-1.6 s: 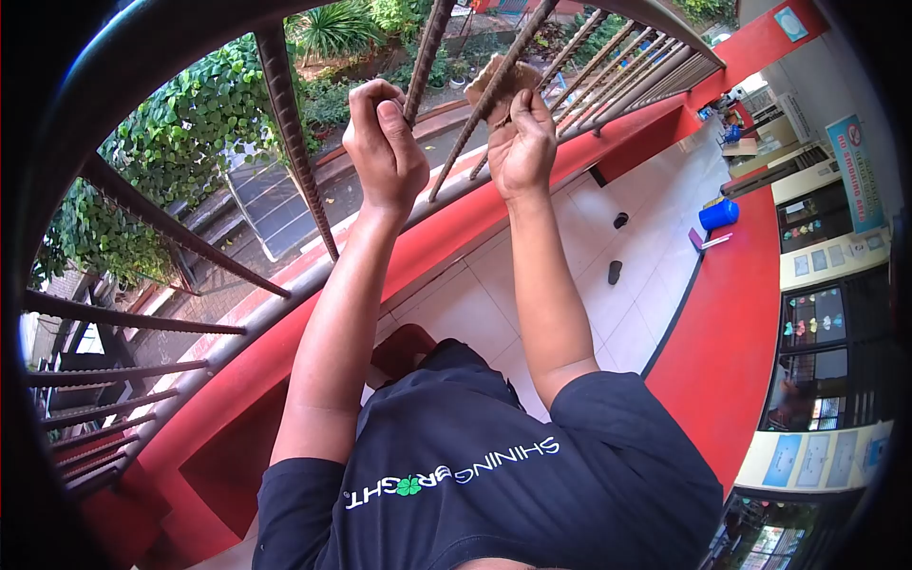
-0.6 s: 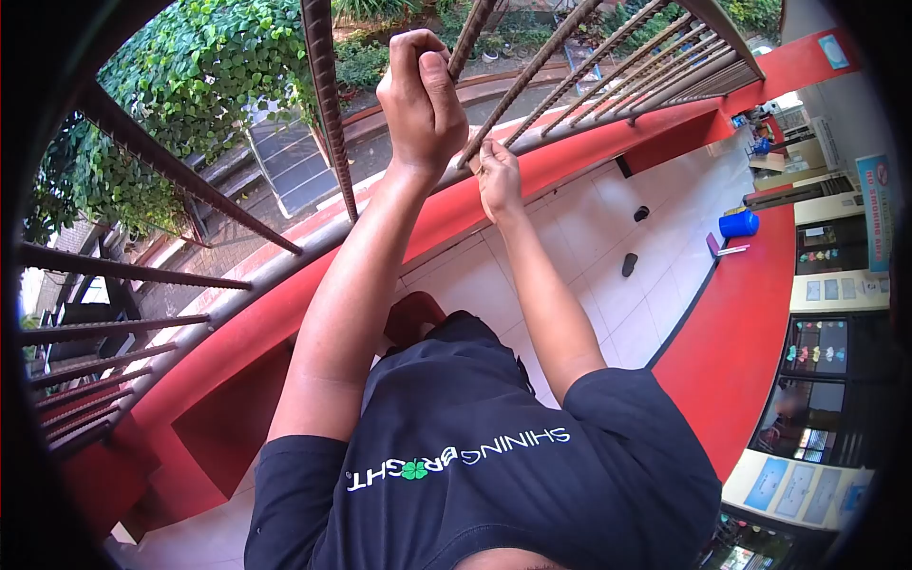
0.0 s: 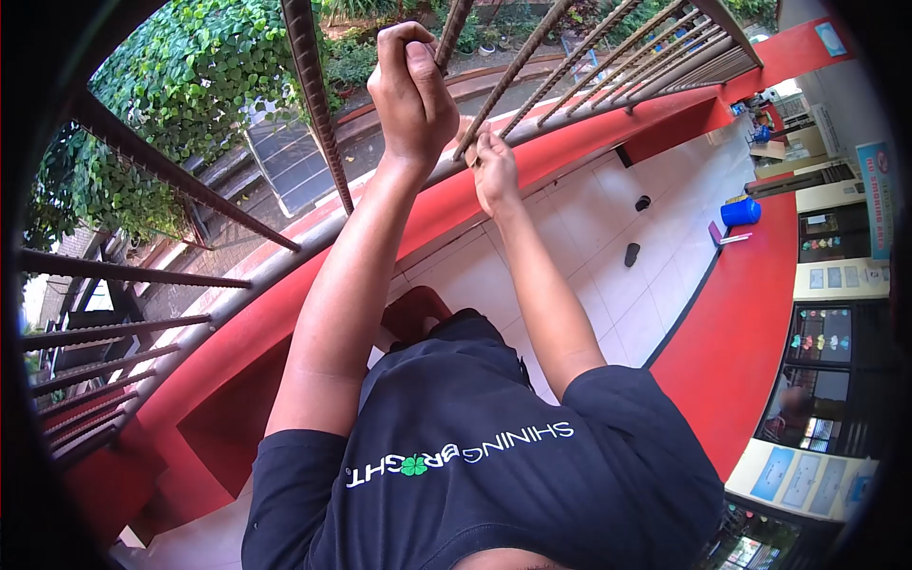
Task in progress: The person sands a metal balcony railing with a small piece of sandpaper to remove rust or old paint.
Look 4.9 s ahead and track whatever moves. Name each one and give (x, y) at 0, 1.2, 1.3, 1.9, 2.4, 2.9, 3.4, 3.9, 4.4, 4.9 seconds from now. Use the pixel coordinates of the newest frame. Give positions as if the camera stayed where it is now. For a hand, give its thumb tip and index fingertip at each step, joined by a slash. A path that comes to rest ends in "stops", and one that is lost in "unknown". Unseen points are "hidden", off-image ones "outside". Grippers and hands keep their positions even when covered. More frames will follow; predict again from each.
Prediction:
small brown piece of sandpaper: (475, 148) (549, 23) outside (562, 6) (609, 31) outside outside (535, 61) (577, 13) (512, 90)
right hand: (480, 131)/(461, 124) outside outside outside (602, 45)/(608, 6) (563, 17)/outside (549, 10)/outside (520, 89)/(496, 83) (548, 39)/(523, 22) (498, 120)/(478, 105)

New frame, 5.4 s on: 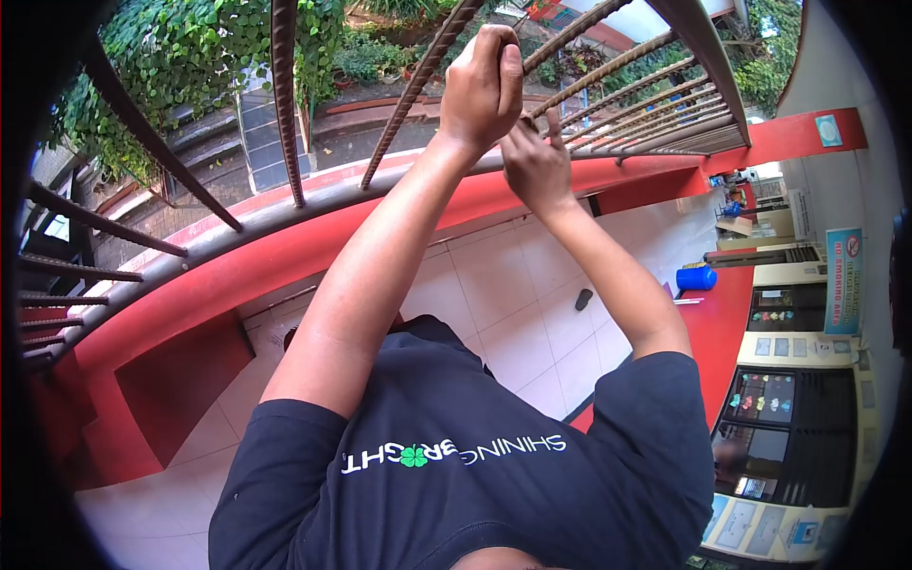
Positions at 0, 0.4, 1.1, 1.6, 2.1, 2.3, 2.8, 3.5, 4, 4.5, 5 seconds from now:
small brown piece of sandpaper: (524, 124) (526, 118) (701, 112) (521, 126) (540, 104) (527, 117) (530, 120) (596, 92) (667, 62) (641, 37) (492, 145)
right hand: (510, 141)/(506, 127) (502, 142)/(501, 124) (698, 109)/(711, 85) (507, 139)/(506, 121) (526, 117)/(524, 100) (508, 130)/(508, 115) (537, 131)/(532, 117) (578, 99)/(586, 95) (654, 63)/(667, 52) (652, 32)/(633, 38) (486, 132)/(477, 135)

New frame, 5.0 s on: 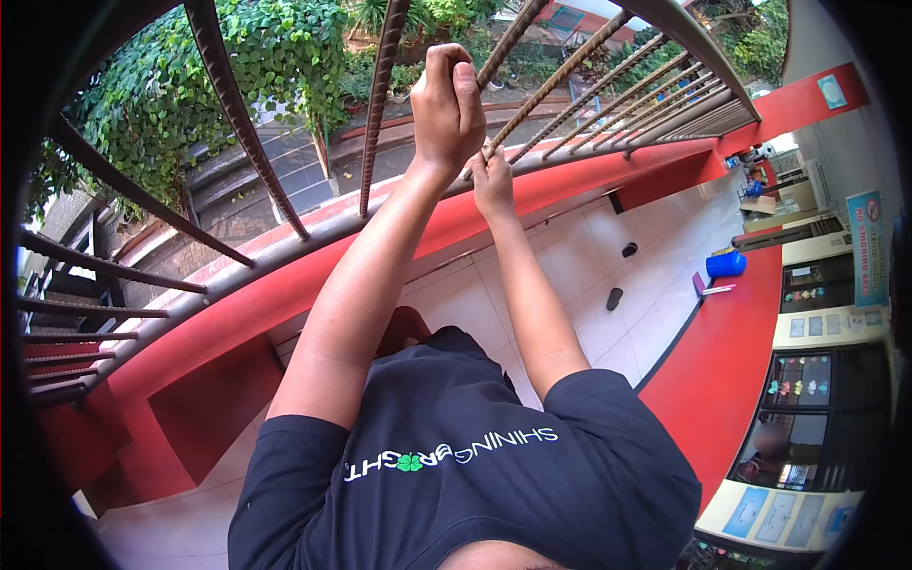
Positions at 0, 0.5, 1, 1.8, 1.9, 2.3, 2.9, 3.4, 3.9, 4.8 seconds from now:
small brown piece of sandpaper: (482, 158) (505, 184) (532, 202) (575, 113) (605, 94) (577, 111) (602, 89) (579, 117) (590, 98) (582, 100)
left hand: (466, 60)/(466, 60) (467, 57)/(467, 59) (455, 62)/(454, 64) (607, 38)/(577, 24) (600, 37)/(579, 30) (589, 32)/(577, 29) (604, 37)/(590, 36) (603, 40)/(586, 41) (597, 44)/(584, 41) (601, 47)/(587, 42)
right hand: (473, 147)/(466, 151) (501, 186)/(498, 177) (547, 200)/(536, 192) (607, 98)/(557, 108) (639, 87)/(584, 87) (603, 99)/(562, 106) (643, 89)/(589, 73) (611, 118)/(581, 99) (635, 91)/(576, 74) (560, 94)/(569, 100)

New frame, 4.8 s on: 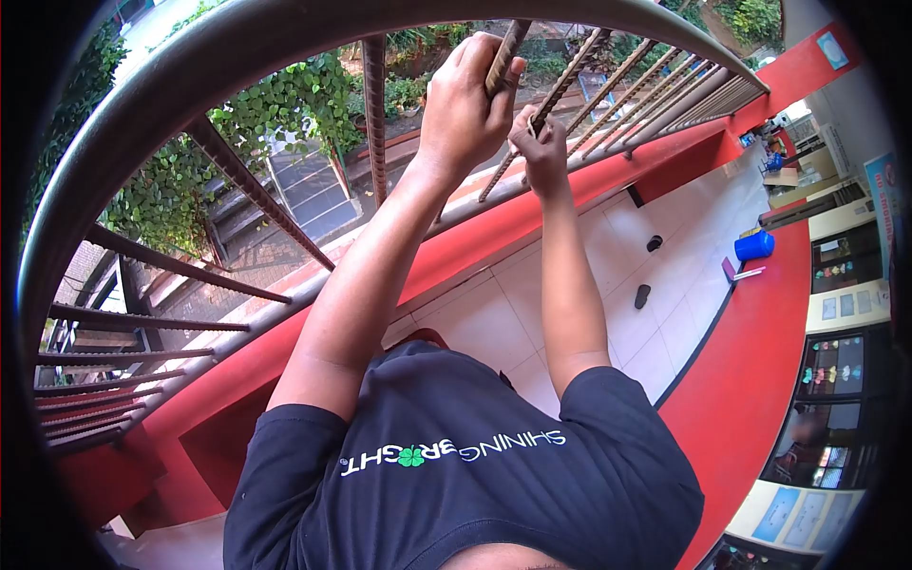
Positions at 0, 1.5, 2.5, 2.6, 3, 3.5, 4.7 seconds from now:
small brown piece of sandpaper: (532, 124) (520, 152) (535, 130) (534, 130) (531, 132) (542, 114) (521, 151)
right hand: (505, 123)/(517, 128) (526, 154)/(529, 156) (529, 119)/(524, 121) (519, 124)/(518, 127) (505, 121)/(512, 140) (531, 105)/(522, 121) (510, 145)/(499, 149)

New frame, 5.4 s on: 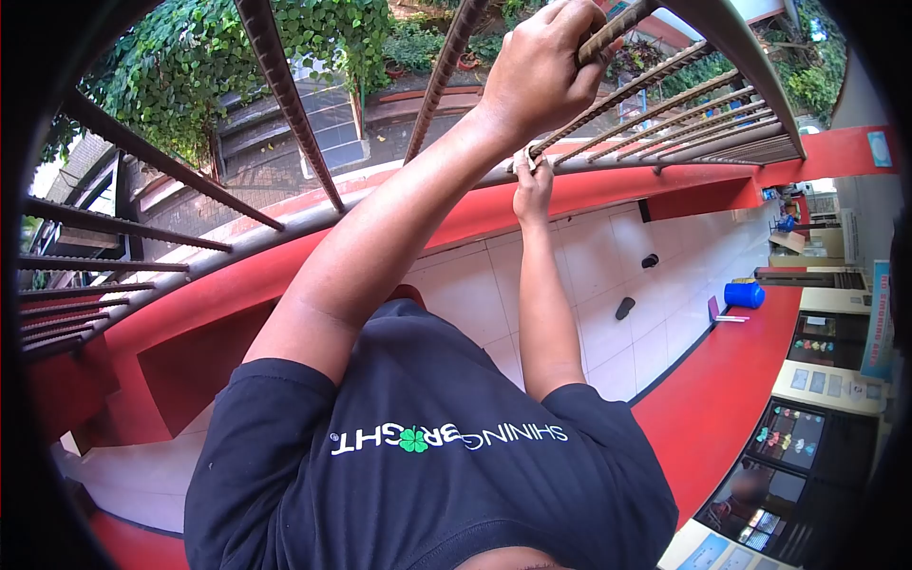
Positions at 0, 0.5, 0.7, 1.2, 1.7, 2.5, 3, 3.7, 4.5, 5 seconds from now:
small brown piece of sandpaper: (527, 158) (521, 162) (545, 146) (518, 164) (554, 142) (522, 160) (615, 103) (633, 78) (561, 156) (566, 153)
right hand: (522, 147)/(513, 153) (515, 147)/(508, 155) (536, 137)/(526, 146) (518, 153)/(511, 154) (540, 131)/(529, 127) (511, 150)/(507, 148) (623, 102)/(612, 77) (671, 97)/(647, 75) (577, 141)/(558, 163) (575, 152)/(565, 134)

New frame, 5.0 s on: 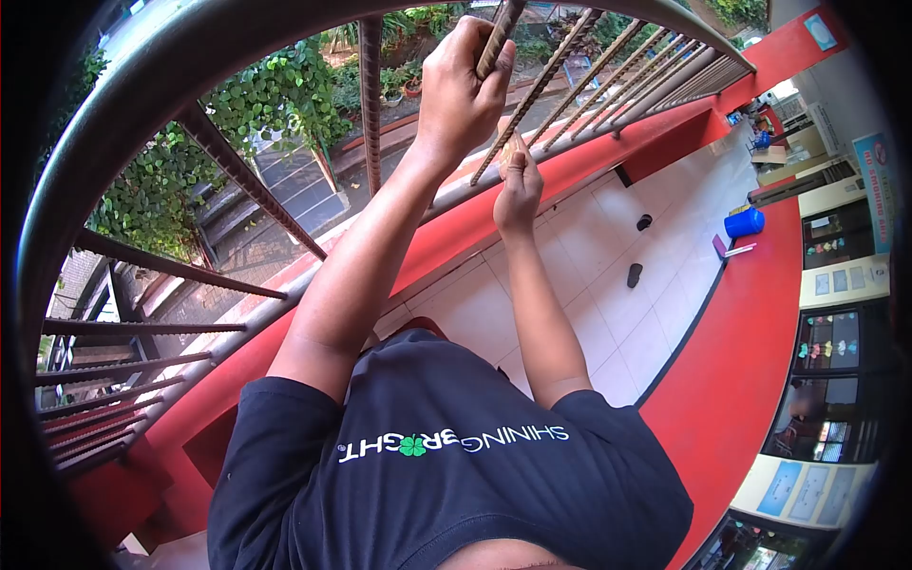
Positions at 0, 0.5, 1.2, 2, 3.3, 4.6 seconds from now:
small brown piece of sandpaper: (512, 152) (480, 190) (653, 51) (551, 90) (474, 189) (510, 126)
right hand: (518, 150)/(506, 135) (491, 179)/(478, 169) (635, 89)/(664, 59) (538, 118)/(525, 91) (489, 200)/(469, 186) (493, 122)/(524, 109)

